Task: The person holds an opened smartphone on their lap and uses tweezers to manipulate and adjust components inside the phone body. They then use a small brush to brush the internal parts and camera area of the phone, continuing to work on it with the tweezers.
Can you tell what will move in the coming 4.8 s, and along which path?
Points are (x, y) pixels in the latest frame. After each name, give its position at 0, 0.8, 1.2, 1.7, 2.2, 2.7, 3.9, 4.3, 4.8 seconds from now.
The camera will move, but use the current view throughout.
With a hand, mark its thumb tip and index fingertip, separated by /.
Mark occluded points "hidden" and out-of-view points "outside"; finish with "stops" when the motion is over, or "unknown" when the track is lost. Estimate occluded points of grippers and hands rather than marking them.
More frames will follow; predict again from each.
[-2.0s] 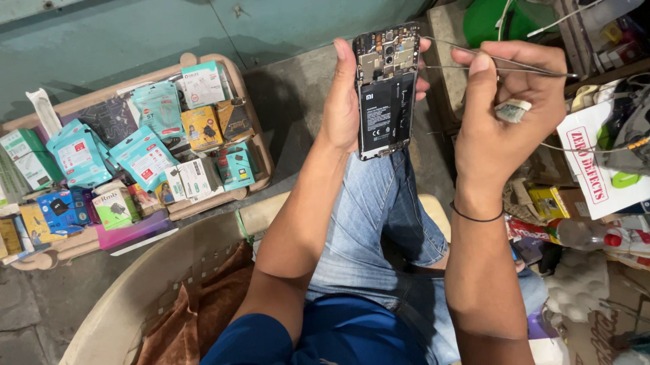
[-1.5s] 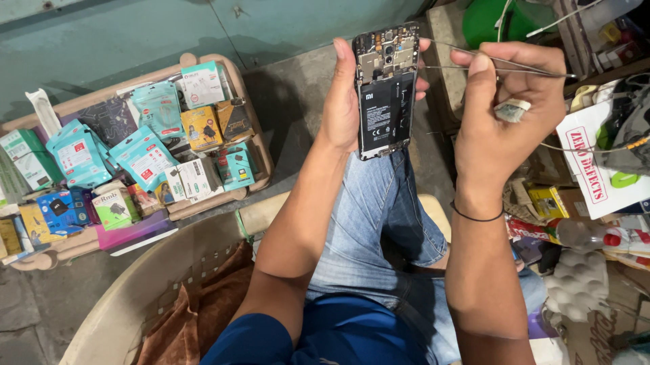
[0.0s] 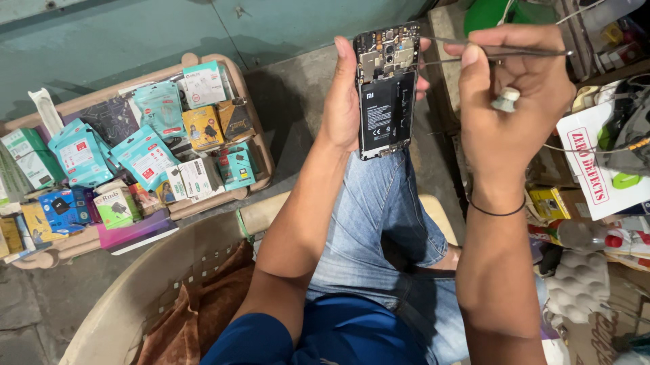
metal tweezers: (495, 52) (495, 60) (495, 61) (496, 60) (496, 59) (495, 56) (491, 70) (490, 61) (490, 58)
small white brush: (506, 99) (506, 109) (505, 109) (504, 108) (504, 106) (502, 105) (495, 120) (496, 113) (497, 109)
right hand: (473, 47)/(489, 45) (479, 54)/(495, 53) (479, 56)/(495, 52) (478, 55)/(494, 53) (477, 53)/(494, 52) (473, 51)/(490, 45) (469, 60)/(486, 56) (469, 57)/(481, 51) (469, 54)/(480, 50)

